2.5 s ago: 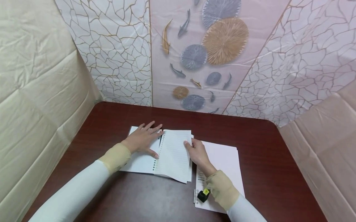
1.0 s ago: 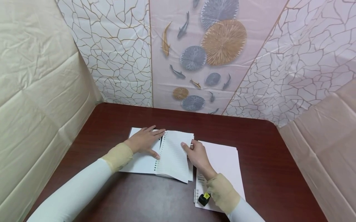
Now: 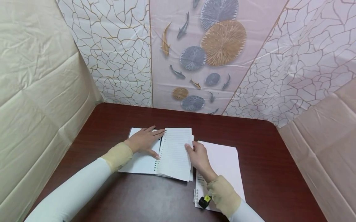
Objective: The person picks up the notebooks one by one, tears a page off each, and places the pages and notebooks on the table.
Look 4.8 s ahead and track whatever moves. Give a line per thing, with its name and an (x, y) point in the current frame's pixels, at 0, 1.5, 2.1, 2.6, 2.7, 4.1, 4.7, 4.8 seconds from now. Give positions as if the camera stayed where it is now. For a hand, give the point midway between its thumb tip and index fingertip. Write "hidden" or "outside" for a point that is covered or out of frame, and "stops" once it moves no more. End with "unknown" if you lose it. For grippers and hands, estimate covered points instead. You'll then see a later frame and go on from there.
left hand: (166, 144) (165, 151) (165, 156) stops
right hand: (189, 145) (190, 143) (188, 148) (190, 151) (190, 151) (190, 155) stops

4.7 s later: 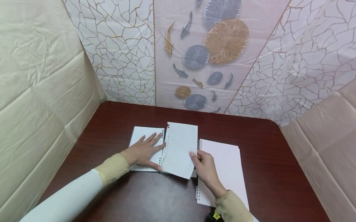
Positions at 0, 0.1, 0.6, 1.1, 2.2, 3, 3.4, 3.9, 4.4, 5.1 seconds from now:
right hand: (193, 152) (193, 152) (193, 152) (190, 158) (192, 156) (192, 158) stops

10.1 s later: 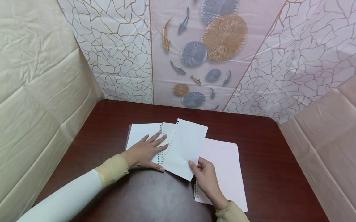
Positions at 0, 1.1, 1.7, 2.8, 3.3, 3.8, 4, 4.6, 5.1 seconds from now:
white lined notebook page: (185, 149) (190, 151) (189, 151) (189, 149) (187, 148) (186, 147) (186, 147) (180, 140) (159, 130)
right hand: (192, 159) (198, 161) (198, 160) (198, 158) (196, 157) (195, 156) (195, 156) (189, 148) (176, 142)

